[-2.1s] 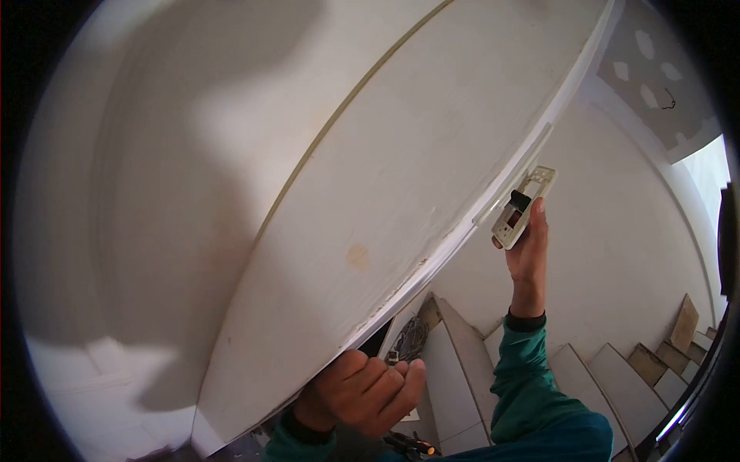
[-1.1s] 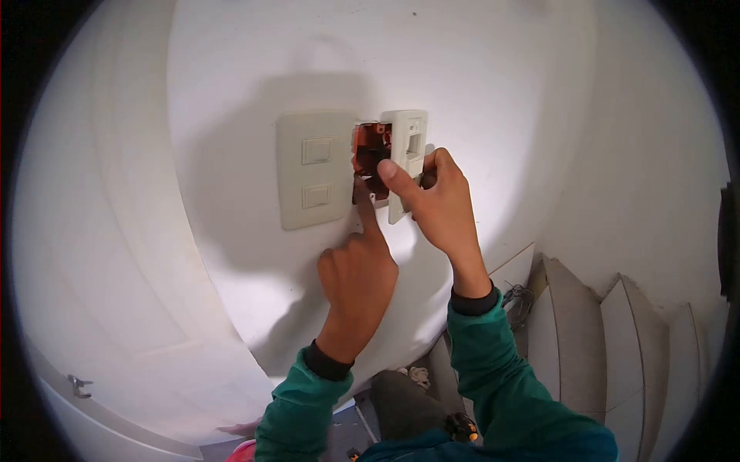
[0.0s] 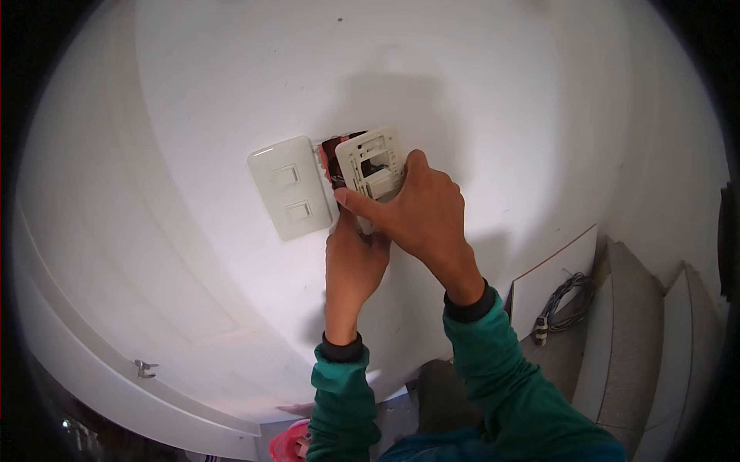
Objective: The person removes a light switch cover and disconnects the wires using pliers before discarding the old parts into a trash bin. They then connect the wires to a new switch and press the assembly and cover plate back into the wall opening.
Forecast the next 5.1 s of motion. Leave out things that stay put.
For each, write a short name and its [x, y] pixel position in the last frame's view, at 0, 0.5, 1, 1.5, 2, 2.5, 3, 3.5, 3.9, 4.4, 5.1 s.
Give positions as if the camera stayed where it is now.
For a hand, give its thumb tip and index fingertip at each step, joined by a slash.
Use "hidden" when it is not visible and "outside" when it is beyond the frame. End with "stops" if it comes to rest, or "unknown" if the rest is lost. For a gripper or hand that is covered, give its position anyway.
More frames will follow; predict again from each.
white light switch with mounting frame: [372, 176] [363, 175] [363, 174] [364, 181] [364, 177] [360, 174] [367, 181] [360, 170] [363, 161] [361, 169] [356, 172]
left hand: [379, 227]/[366, 199] [362, 238]/[326, 167] [361, 224]/[353, 132] [355, 228]/[349, 130] [360, 222]/[350, 129] [357, 216]/[345, 124] [369, 203]/[346, 149] [335, 198]/[325, 229] [325, 205]/[331, 215] [321, 216]/[331, 228] [322, 218]/[330, 247]
right hand: [348, 197]/[409, 188] [335, 198]/[390, 186] [347, 203]/[390, 177] [398, 218]/[372, 130] [402, 209]/[369, 128] [400, 209]/[368, 124] [403, 201]/[373, 135] [389, 192]/[381, 138] [399, 154]/[385, 99] [399, 161]/[404, 143] [383, 118]/[373, 123]

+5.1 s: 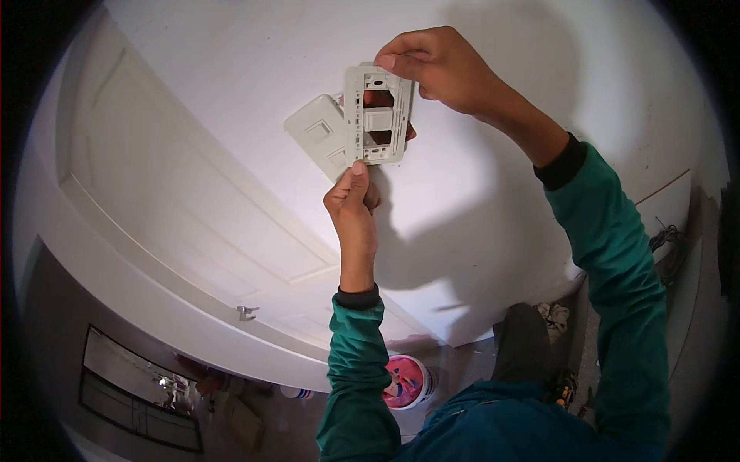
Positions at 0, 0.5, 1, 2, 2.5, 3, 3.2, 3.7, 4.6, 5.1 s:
white light switch with mounting frame: [377, 115] [375, 115] [383, 110] [390, 107] [390, 110] [383, 104] [399, 100] [468, 146] [471, 157] [474, 148]
black electrical wires: hidden hidden hidden [350, 100] [354, 107] [359, 115] [361, 118] [414, 142] [411, 151] [431, 151]
left hand: [358, 162]/[371, 187] [358, 162]/[370, 190] [377, 168]/[389, 182] [360, 131]/[361, 100] [369, 127]/[364, 109] [361, 121]/[356, 107] [366, 122]/[356, 107] [390, 157]/[389, 140] [371, 153]/[396, 143] [406, 148]/[421, 148]
right hand: [381, 61]/[382, 67] [388, 63]/[384, 65] [356, 160]/[409, 105] [378, 152]/[419, 96] [386, 157]/[419, 92] [386, 153]/[416, 81] [401, 152]/[416, 75] [442, 186]/[456, 128] [442, 201]/[460, 137] [477, 149]/[447, 111]

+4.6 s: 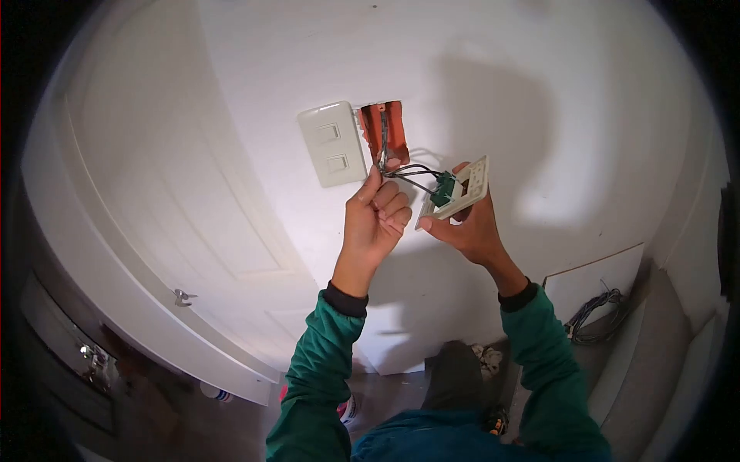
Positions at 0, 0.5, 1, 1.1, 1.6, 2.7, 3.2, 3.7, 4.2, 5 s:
white light switch with mounting frame: [456, 192] [463, 184] [457, 173] [458, 174] [460, 171] [390, 152] [374, 153] [403, 154] [428, 142] [433, 151]
black electrical wires: [405, 173] [421, 178] [414, 186] [413, 188] [415, 189] hidden [365, 170] [376, 180] [385, 160] [395, 160]
left hand: [368, 165]/[394, 163] [400, 170]/[413, 174] [399, 177]/[410, 182] [402, 178]/[411, 184] [391, 179]/[416, 180] [374, 182]/[371, 173] [352, 176]/[355, 170] [371, 180]/[374, 168] [381, 181]/[376, 159] [387, 171]/[386, 165]
right hand: [421, 224]/[450, 172] [463, 186]/[452, 147] [475, 140]/[459, 186] [463, 129]/[456, 183] [459, 210]/[448, 138] [369, 187]/[398, 118] [390, 126]/[386, 133] [408, 203]/[404, 132] [427, 170]/[405, 132] [425, 188]/[425, 116]

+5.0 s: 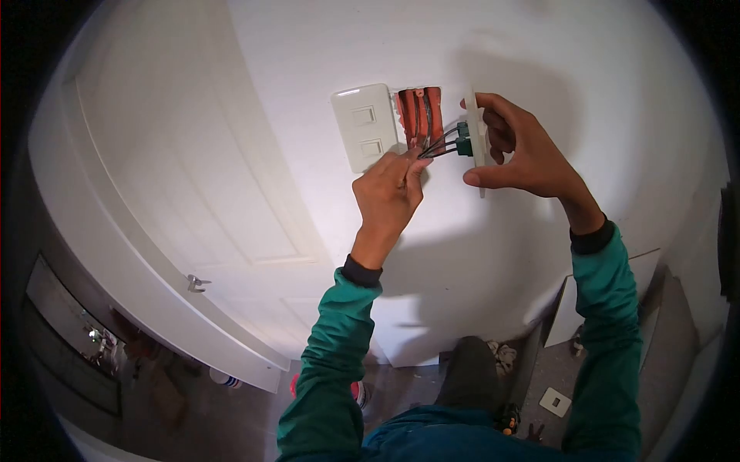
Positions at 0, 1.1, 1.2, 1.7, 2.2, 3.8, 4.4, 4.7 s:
white light switch with mounting frame: [475, 141] [462, 112] [458, 111] [462, 110] [462, 106] hidden [457, 92] [481, 127]
black electrical wires: [432, 148] [430, 128] [427, 125] [429, 124] [431, 124] hidden [432, 95] [444, 142]
left hand: [424, 159]/[423, 153] [422, 144]/[416, 125] [420, 145]/[416, 123] [420, 138]/[417, 122] [419, 135]/[417, 118] [445, 119]/[442, 109] [419, 119]/[421, 106] [438, 159]/[432, 138]
right hand: [468, 179]/[466, 105] [440, 152]/[486, 91] [439, 150]/[487, 91] [436, 143]/[487, 87] [434, 136]/[480, 91] [452, 161]/[439, 136] [449, 181]/[443, 163] [502, 121]/[487, 129]

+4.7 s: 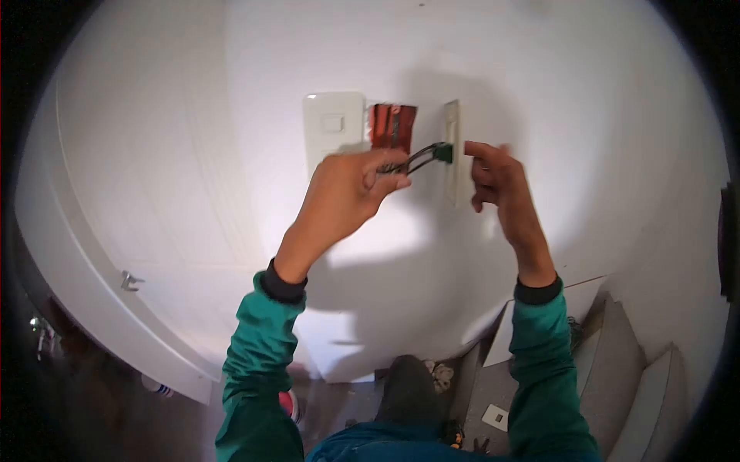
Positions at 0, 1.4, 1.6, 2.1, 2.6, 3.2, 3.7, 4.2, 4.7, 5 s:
white light switch with mounting frame: [451, 152] [455, 163] [468, 161] [463, 170] [472, 160] [431, 153] [415, 145] [425, 146] [422, 179] [420, 177]
black electrical wires: [410, 163] [378, 128] [413, 174] [415, 183] [420, 176] [387, 153] [371, 147] [378, 151] [385, 176] [388, 163]
left hand: [403, 179]/[399, 157] [423, 179]/[418, 176] [424, 184]/[419, 176] [424, 190]/[423, 180] [408, 187]/[408, 159] [384, 173]/[383, 158] [384, 162]/[374, 143] [383, 165]/[366, 163] [370, 186]/[377, 171] [371, 174]/[376, 158]
right hand: [475, 150]/[455, 155] [455, 160]/[443, 117] [477, 147]/[452, 115] [480, 163]/[444, 124] [452, 154]/[458, 118] [412, 168]/[407, 147] [386, 164]/[374, 137] [383, 166]/[392, 129] [392, 124]/[402, 125] [396, 126]/[416, 129]

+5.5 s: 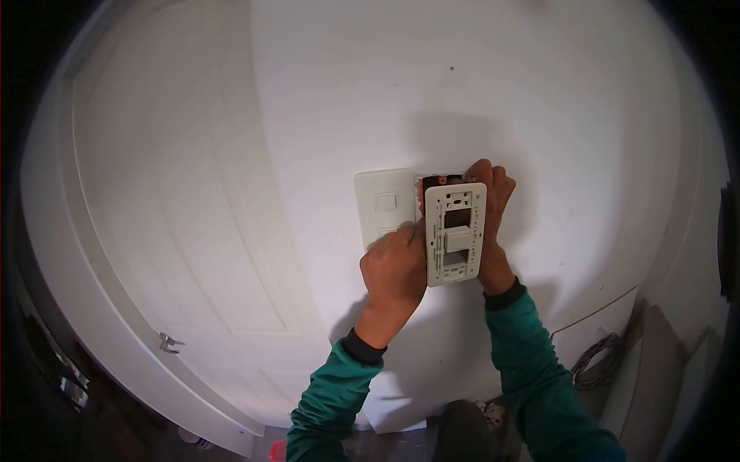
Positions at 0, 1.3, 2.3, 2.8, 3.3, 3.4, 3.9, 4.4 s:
white light switch with mounting frame: [454, 234] [465, 211] [450, 213] [448, 216] [448, 213] [447, 215] [450, 217] [459, 225]
left hand: [415, 244]/[424, 221] [428, 255]/[418, 221] [440, 278]/[419, 225] [440, 268]/[433, 171] [435, 269]/[426, 160] [436, 262]/[423, 170] [445, 289]/[414, 243] [457, 280]/[423, 238]
right hand: [443, 185]/[462, 186] [443, 234]/[471, 163] [428, 234]/[462, 170] [446, 251]/[457, 171] [450, 251]/[452, 170] [443, 250]/[453, 177] [460, 253]/[458, 170] [464, 256]/[459, 175]

